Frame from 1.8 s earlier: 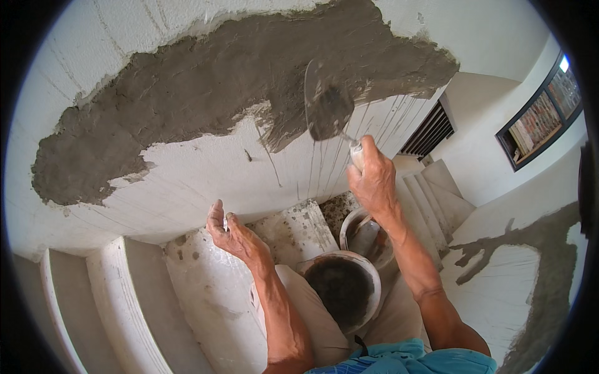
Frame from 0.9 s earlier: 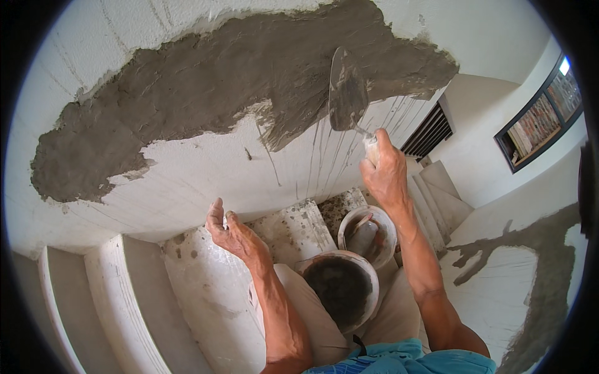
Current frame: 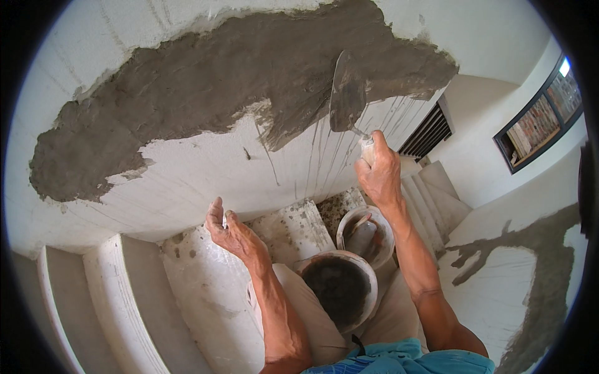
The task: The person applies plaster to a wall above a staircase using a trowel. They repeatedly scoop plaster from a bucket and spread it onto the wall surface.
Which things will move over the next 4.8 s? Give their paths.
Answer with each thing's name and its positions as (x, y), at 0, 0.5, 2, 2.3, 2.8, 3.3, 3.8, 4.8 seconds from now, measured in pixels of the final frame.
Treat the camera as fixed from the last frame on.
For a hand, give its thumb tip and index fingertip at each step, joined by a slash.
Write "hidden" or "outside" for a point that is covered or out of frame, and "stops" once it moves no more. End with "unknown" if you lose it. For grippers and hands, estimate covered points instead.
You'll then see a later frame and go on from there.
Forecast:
metal trowel with pale handle: (348, 103) (334, 104) (349, 112) (345, 93) (332, 99) (327, 100) (339, 108) (325, 127)
right hand: (362, 158)/(367, 144) (352, 160)/(357, 148) (359, 158)/(367, 149) (350, 149)/(359, 139) (345, 154)/(352, 143) (346, 155)/(350, 148) (349, 162)/(357, 151) (346, 172)/(351, 161)

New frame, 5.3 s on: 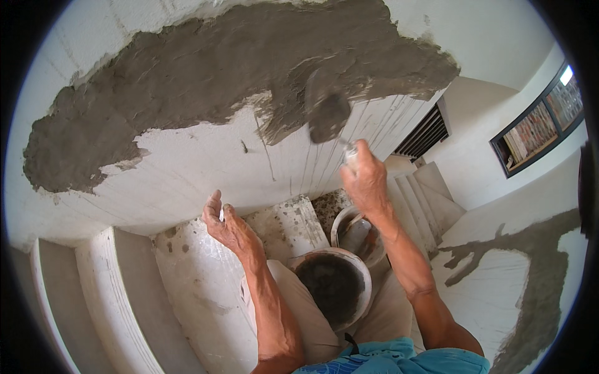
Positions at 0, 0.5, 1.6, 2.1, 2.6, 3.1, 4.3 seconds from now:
metal trowel with pale handle: (329, 115) (329, 108) (331, 94) (363, 89) (349, 103) (333, 112) (323, 115)
right hand: (348, 163)/(354, 151) (351, 158)/(357, 149) (350, 148)/(356, 140) (367, 143)/(375, 132) (360, 152)/(366, 144) (353, 158)/(359, 151) (342, 160)/(347, 154)

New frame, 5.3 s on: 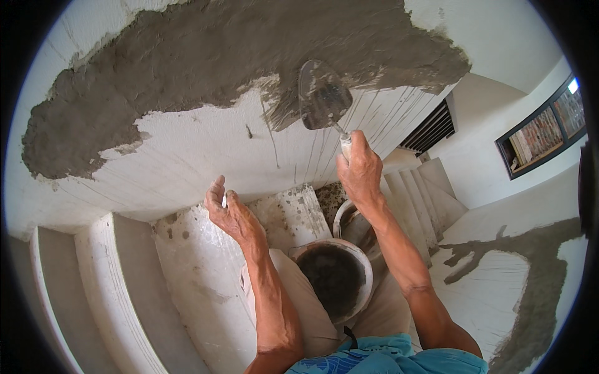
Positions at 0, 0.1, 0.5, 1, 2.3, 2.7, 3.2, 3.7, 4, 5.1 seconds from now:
metal trowel with pale handle: (326, 103) (312, 113) (340, 101) (334, 107) (362, 80) (337, 98) (331, 97) (321, 97) (302, 106) (333, 89)
right hand: (345, 154)/(349, 147) (340, 160)/(342, 152) (353, 152)/(360, 144) (351, 155)/(357, 150) (362, 137)/(371, 128) (351, 149)/(358, 142) (350, 150)/(355, 142) (341, 149)/(349, 139) (334, 152)/(340, 144) (360, 140)/(364, 129)

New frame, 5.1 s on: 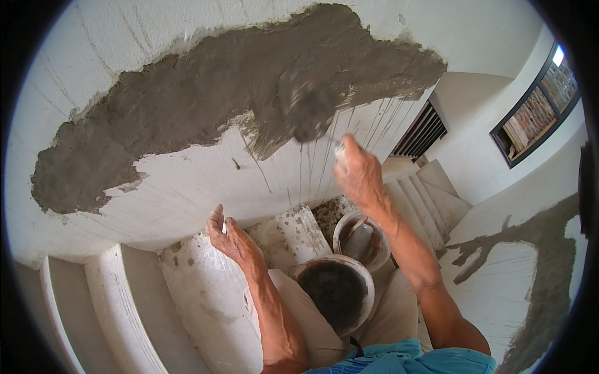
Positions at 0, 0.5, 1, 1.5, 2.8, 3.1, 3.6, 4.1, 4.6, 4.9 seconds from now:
metal trowel with pale handle: (312, 112) (314, 126) (320, 127) (326, 127) (339, 101) (298, 141) (291, 138) (286, 140) (299, 137) (330, 90)
right hand: (343, 158)/(346, 146) (345, 164)/(349, 152) (351, 165)/(353, 154) (358, 166)/(361, 156) (352, 154)/(358, 145) (330, 177)/(332, 168) (323, 178)/(325, 168) (322, 180)/(325, 170) (332, 178)/(335, 167) (343, 151)/(348, 140)

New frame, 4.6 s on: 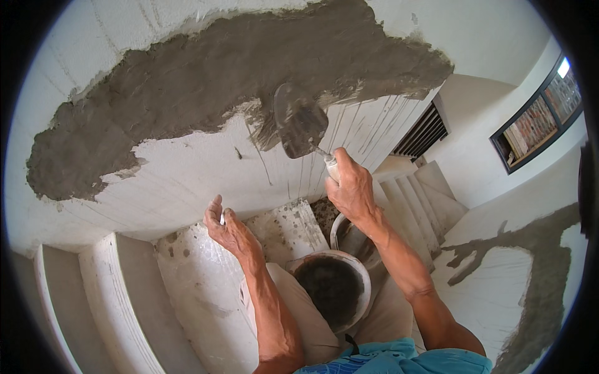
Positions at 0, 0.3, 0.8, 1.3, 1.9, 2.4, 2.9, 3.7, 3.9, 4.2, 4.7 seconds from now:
metal trowel with pale handle: (303, 127) (337, 82) (325, 82) (323, 79) (297, 111) (268, 113) (250, 158) (309, 132) (353, 91) (285, 164) (400, 104)
right hand: (335, 170)/(338, 159) (347, 143)/(352, 132) (341, 140)/(346, 128) (339, 140)/(344, 129) (328, 156)/(330, 146) (312, 156)/(312, 148) (304, 184)/(301, 174) (342, 169)/(343, 158) (356, 144)/(361, 133) (331, 186)/(329, 177) (382, 142)/(386, 137)

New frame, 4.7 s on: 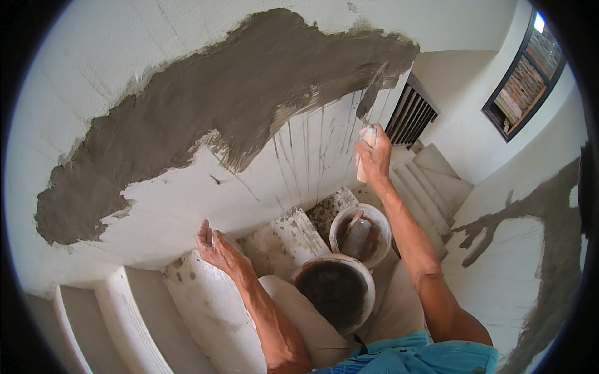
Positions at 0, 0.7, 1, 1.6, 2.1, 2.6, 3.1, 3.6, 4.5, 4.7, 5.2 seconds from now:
metal trowel with pale handle: (370, 99) (351, 106) (343, 110) (390, 74) (393, 58) (386, 59) (332, 89) (393, 60) (387, 59) (365, 65) (388, 60)
right hand: (358, 142)/(362, 136) (356, 149)/(362, 141) (353, 151)/(358, 143) (386, 119)/(393, 111) (391, 99)/(398, 94) (385, 100)/(391, 91) (345, 135)/(353, 124) (387, 101)/(394, 98) (383, 104)/(390, 98) (373, 108)/(379, 100) (376, 103)/(382, 95)

